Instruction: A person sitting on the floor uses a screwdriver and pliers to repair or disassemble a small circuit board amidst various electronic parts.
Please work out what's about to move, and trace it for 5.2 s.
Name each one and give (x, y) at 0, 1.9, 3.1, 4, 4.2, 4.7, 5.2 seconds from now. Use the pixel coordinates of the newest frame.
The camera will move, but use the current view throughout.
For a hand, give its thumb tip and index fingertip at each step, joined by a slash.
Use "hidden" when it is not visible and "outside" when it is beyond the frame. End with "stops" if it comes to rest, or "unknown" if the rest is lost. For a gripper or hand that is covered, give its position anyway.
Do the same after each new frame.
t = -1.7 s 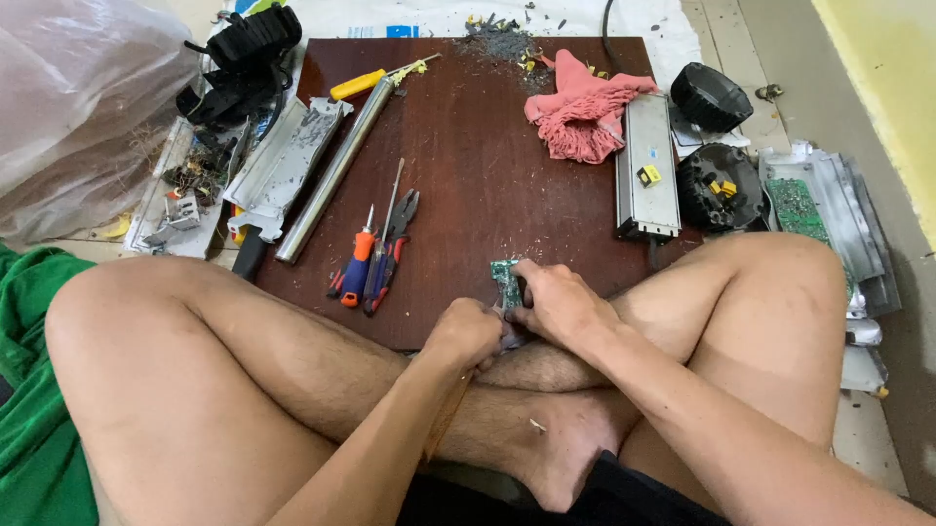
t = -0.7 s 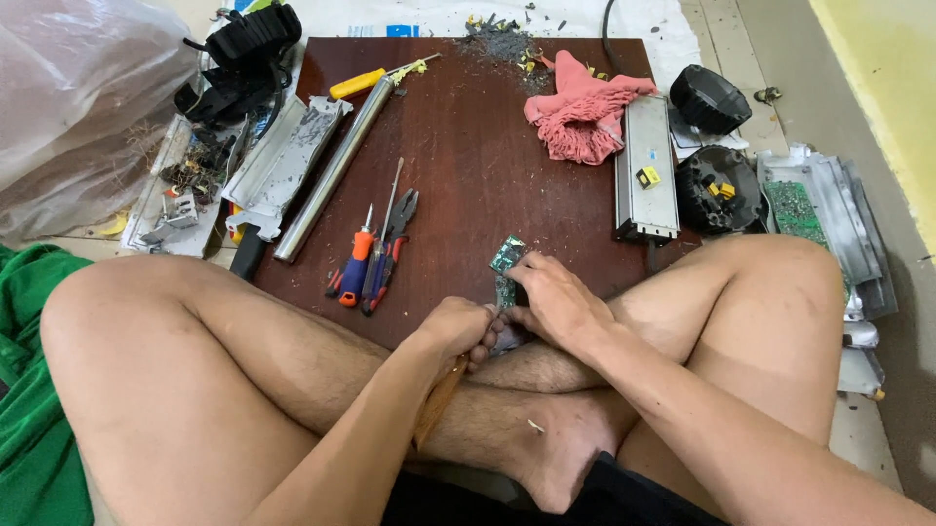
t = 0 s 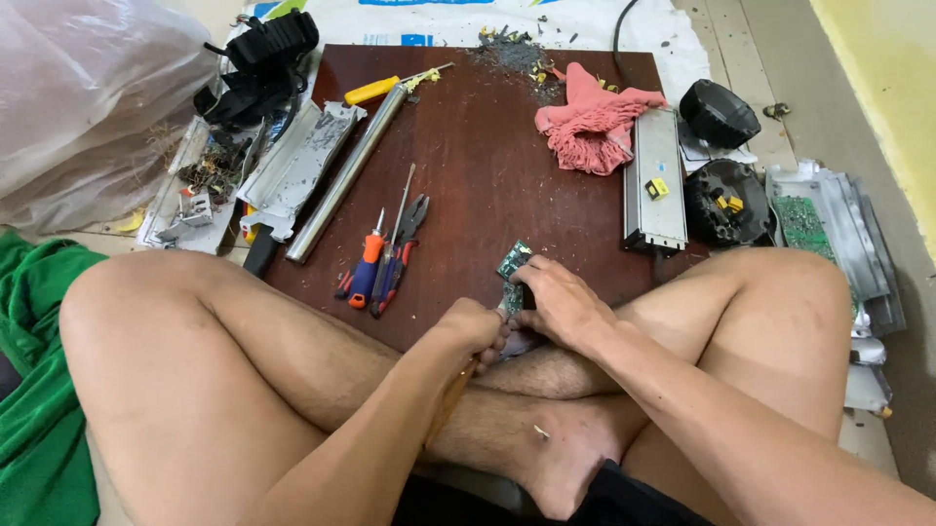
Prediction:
wooden-handled knife: (462, 380) hidden (440, 286) stops
short orange and blue screwdriver: (367, 266) (367, 266) (375, 245) (489, 297) (495, 300) hidden hidden
small green circuit board piece: (513, 298) (513, 298) (518, 277) (515, 286) (515, 285) (523, 283) (526, 285)
left hand: (499, 312)/(505, 334) (500, 312)/(493, 329) (399, 255)/(371, 232) (492, 301)/(481, 295) (497, 308)/(491, 301) (509, 310)/(506, 313) (507, 312)/(502, 307)
right hand: (514, 325)/(517, 285) (522, 320)/(516, 282) (527, 297)/(530, 272) stops

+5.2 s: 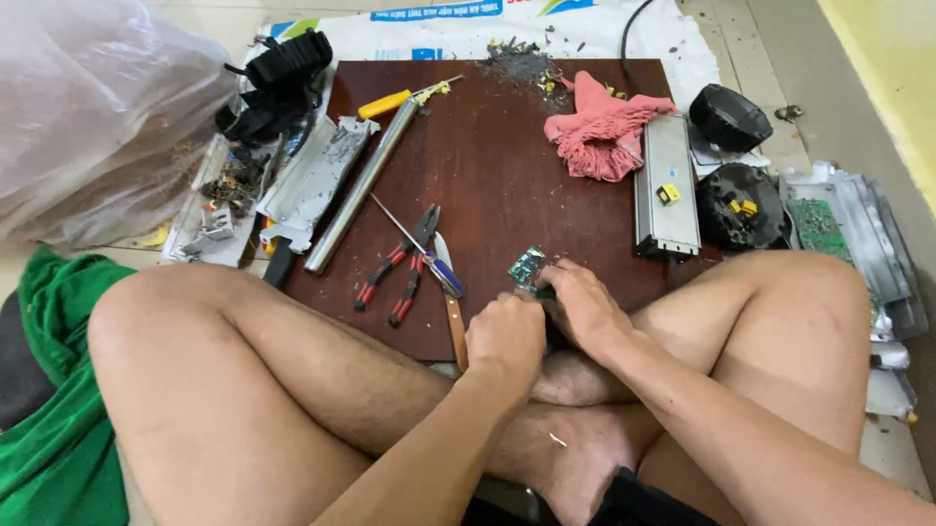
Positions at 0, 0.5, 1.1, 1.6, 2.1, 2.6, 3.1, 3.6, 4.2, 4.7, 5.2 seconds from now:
right hand: (544, 305)/(534, 289) (554, 304)/(538, 282) (545, 310)/(543, 285) (550, 291)/(550, 271) (535, 316)/(535, 281) stops

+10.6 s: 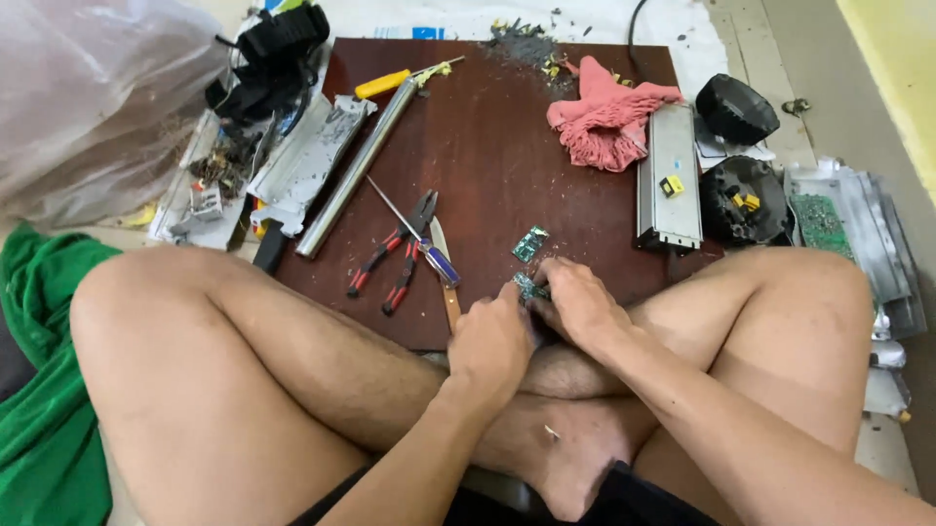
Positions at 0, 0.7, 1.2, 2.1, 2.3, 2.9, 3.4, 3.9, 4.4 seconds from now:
short orange and blue screwdriver: hidden hidden hidden (510, 308) (505, 312) (488, 323) (503, 307) stops
left hand: (517, 316)/(513, 306) (508, 328)/(513, 309) (505, 330)/(512, 307) (514, 311)/(513, 308) (519, 315)/(517, 309) (454, 299)/(484, 309) (510, 306)/(507, 304) stops

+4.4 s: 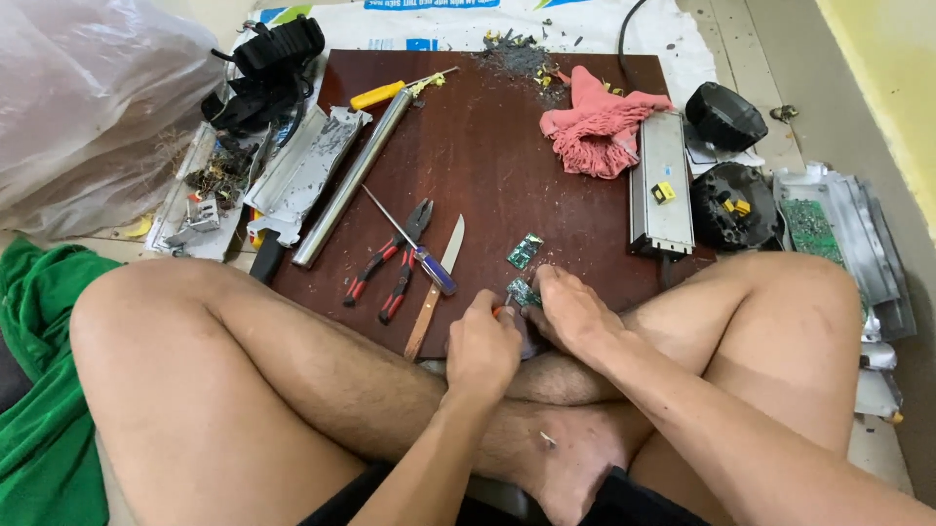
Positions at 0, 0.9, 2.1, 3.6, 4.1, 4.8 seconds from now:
left hand: (505, 311)/(500, 309) (508, 319)/(504, 313) (502, 320)/(498, 317) (497, 329)/(510, 313) (491, 329)/(508, 311) (510, 326)/(514, 314)

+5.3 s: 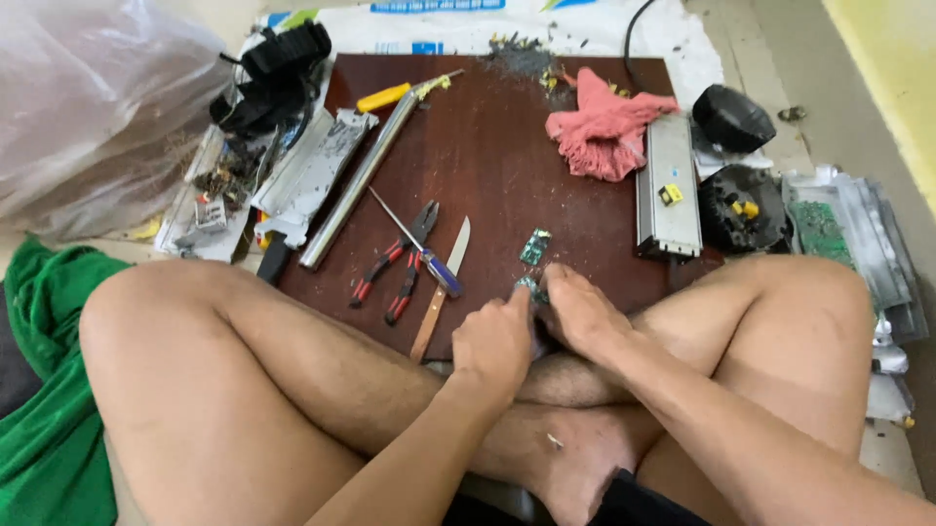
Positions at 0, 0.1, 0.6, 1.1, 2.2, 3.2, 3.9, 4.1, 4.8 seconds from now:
left hand: (511, 328)/(516, 319) (512, 328)/(516, 319) (525, 326)/(518, 320) (501, 318)/(502, 313) (497, 320)/(501, 312) (498, 332)/(512, 323) (485, 330)/(502, 312) (489, 328)/(494, 314) (497, 325)/(504, 315)

